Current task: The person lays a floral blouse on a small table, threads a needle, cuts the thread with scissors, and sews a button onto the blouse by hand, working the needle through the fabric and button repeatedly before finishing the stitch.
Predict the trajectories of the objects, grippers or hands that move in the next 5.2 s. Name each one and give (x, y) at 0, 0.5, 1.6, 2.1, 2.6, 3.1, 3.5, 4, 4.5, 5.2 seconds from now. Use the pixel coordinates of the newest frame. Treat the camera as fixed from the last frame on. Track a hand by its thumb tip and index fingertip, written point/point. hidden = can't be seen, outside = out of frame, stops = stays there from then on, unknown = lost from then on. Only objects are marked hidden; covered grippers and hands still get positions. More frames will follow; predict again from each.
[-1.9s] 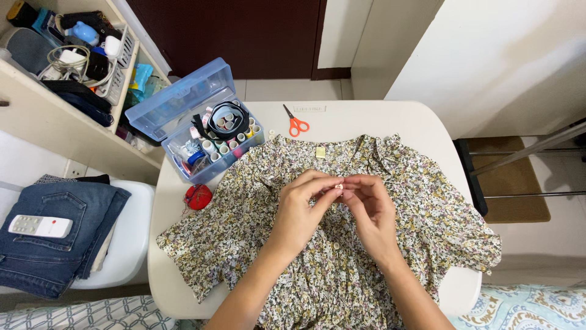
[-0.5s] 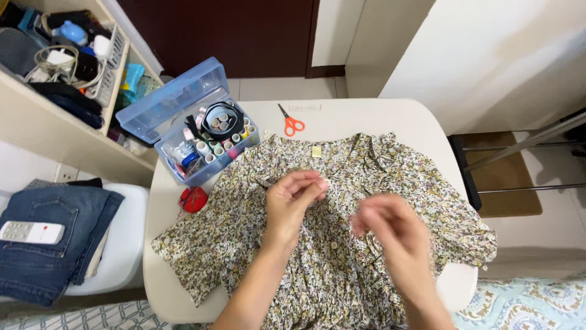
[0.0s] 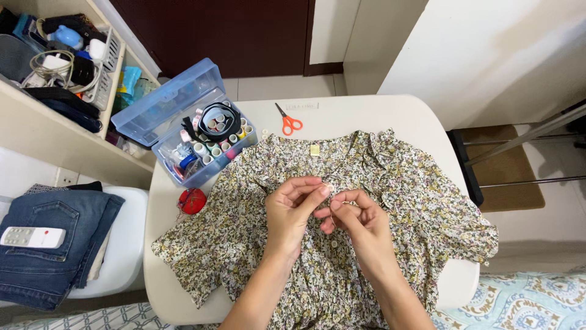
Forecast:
small white button: (330, 188) (331, 191) (327, 210) (322, 204) (323, 203) (325, 204) (327, 205) (326, 205) (327, 204) (332, 207)
sewing needle with white thread: (332, 199) (331, 202) (343, 205) (498, 180) (373, 200) (331, 214) (326, 215) (326, 214) (327, 213) (335, 209)
left hand: (324, 190)/(319, 182) (326, 194)/(323, 185) (323, 212)/(318, 201) (318, 205)/(310, 195) (319, 204)/(309, 193) (321, 207)/(311, 199) (323, 209)/(312, 202) (321, 209)/(310, 200) (323, 208)/(311, 200) (327, 210)/(317, 202)
right hand: (336, 205)/(332, 203) (337, 205)/(332, 204) (352, 201)/(350, 204) (503, 177)/(497, 189) (380, 205)/(369, 198) (339, 222)/(335, 206) (331, 226)/(327, 222) (331, 223)/(325, 218) (331, 221)/(326, 215) (338, 216)/(340, 202)

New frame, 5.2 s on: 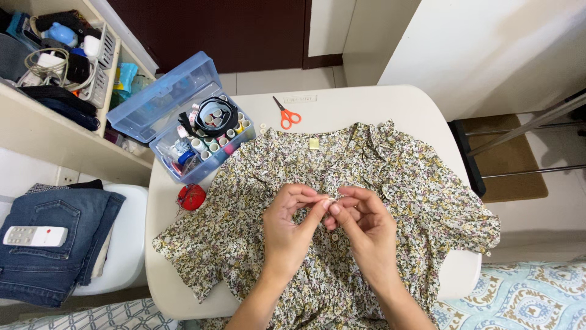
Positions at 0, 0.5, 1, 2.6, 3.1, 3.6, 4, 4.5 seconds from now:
small white button: (330, 200) (317, 192) (320, 188) (326, 185) (325, 181) stops
sewing needle with white thread: (333, 202) (424, 180) (547, 169) hidden (372, 180) (324, 183) stops
left hand: (325, 202)/(315, 195) (314, 194)/(304, 184) (315, 189)/(303, 178) (324, 183)/(320, 176) (316, 180)/(316, 178) (314, 177)/(316, 177) (320, 184)/(317, 179) (318, 184)/(316, 177)
right hand: (337, 209)/(338, 194) (425, 176)/(424, 179) (553, 168)/(548, 173) (567, 198)/(568, 198) (381, 191)/(383, 177) (327, 188)/(329, 185) stops

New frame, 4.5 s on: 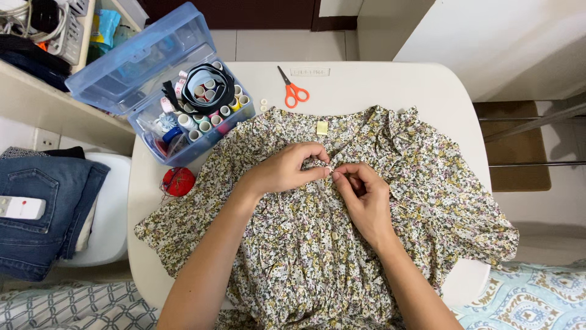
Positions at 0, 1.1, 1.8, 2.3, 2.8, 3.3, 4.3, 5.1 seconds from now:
small white button: (330, 170) (328, 170) (329, 178) (331, 182) (332, 183) (332, 183) (335, 170) (335, 170)
sewing needle with white thread: (333, 171) (343, 171) (329, 185) (331, 186) (332, 186) (333, 186) (330, 178) (330, 179)
right hand: (336, 177)/(337, 174) (349, 178)/(344, 173) (334, 194)/(332, 191) (336, 194)/(334, 192) (337, 194)/(335, 192) (337, 194)/(335, 193) (334, 185)/(332, 185) (335, 186)/(335, 180)

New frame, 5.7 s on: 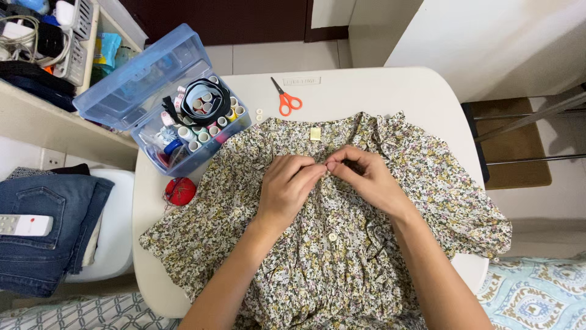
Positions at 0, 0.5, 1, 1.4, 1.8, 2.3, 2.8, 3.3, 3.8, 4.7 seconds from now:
sewing needle with white thread: (328, 165) (381, 121) (500, 111) (371, 147) (346, 145) (392, 102) (447, 101) (438, 105) (429, 94) (327, 166)
left hand: (323, 176)/(322, 168) (319, 170)/(317, 171) (319, 164)/(318, 167) (324, 168)/(323, 167) (323, 163)/(323, 162) (321, 158)/(321, 157) (318, 158)/(318, 156) (319, 156)/(319, 158) (316, 158)/(315, 162) (321, 168)/(317, 165)
right hand: (332, 167)/(327, 166) (386, 119)/(381, 127) (503, 111)/(501, 116) (377, 164)/(377, 143) (353, 146)/(352, 145) (396, 102)/(395, 103) (458, 94)/(454, 97) (452, 93)/(448, 97) (440, 82)/(437, 88) (329, 168)/(334, 167)

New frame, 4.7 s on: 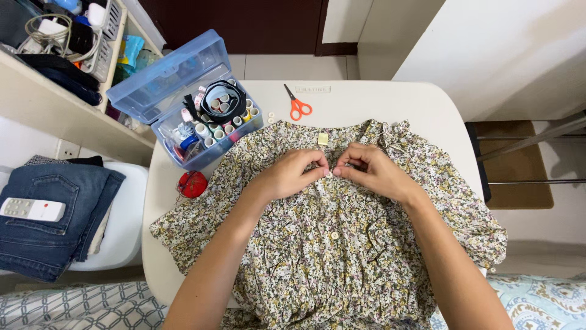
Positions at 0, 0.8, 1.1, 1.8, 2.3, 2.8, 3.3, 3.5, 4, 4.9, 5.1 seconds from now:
sewing needle with white thread: (333, 171) (331, 167) (332, 168) (334, 168) (334, 167) (335, 167) (332, 165) hidden hidden (343, 177) (365, 177)
right hand: (335, 173)/(340, 172) (338, 167)/(333, 168) (338, 167)/(333, 170) (340, 168)/(334, 170) (341, 169)/(333, 170) (342, 170)/(335, 171) (339, 167)/(328, 158) (347, 166)/(342, 155) (346, 174)/(348, 171) (348, 180)/(346, 179) (369, 177)/(364, 185)

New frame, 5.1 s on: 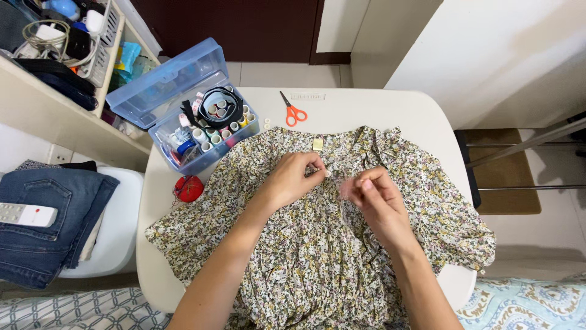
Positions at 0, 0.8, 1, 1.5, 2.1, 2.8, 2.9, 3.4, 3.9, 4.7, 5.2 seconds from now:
sewing needle with white thread: (359, 182) (346, 183) (343, 184) (335, 185) (333, 188) (334, 195) (334, 194) (331, 189) (326, 193) (334, 204) (331, 203)
left hand: (324, 172)/(320, 169) (307, 172)/(305, 170) (311, 172)/(309, 169) (316, 172)/(313, 171) (326, 176)/(322, 173) (325, 178)/(321, 175) (325, 178)/(321, 175) (324, 182)/(321, 181) (310, 190)/(317, 175) (317, 192)/(314, 189) (320, 187)/(316, 183)
right hand: (363, 182)/(359, 189) outside/(572, 213) outside/(573, 208) (348, 199)/(335, 178) (341, 189)/(342, 175) (338, 192)/(343, 174) (337, 191)/(343, 175) (335, 189)/(340, 174) (329, 196)/(328, 169) (338, 211)/(325, 184) (334, 207)/(326, 188)

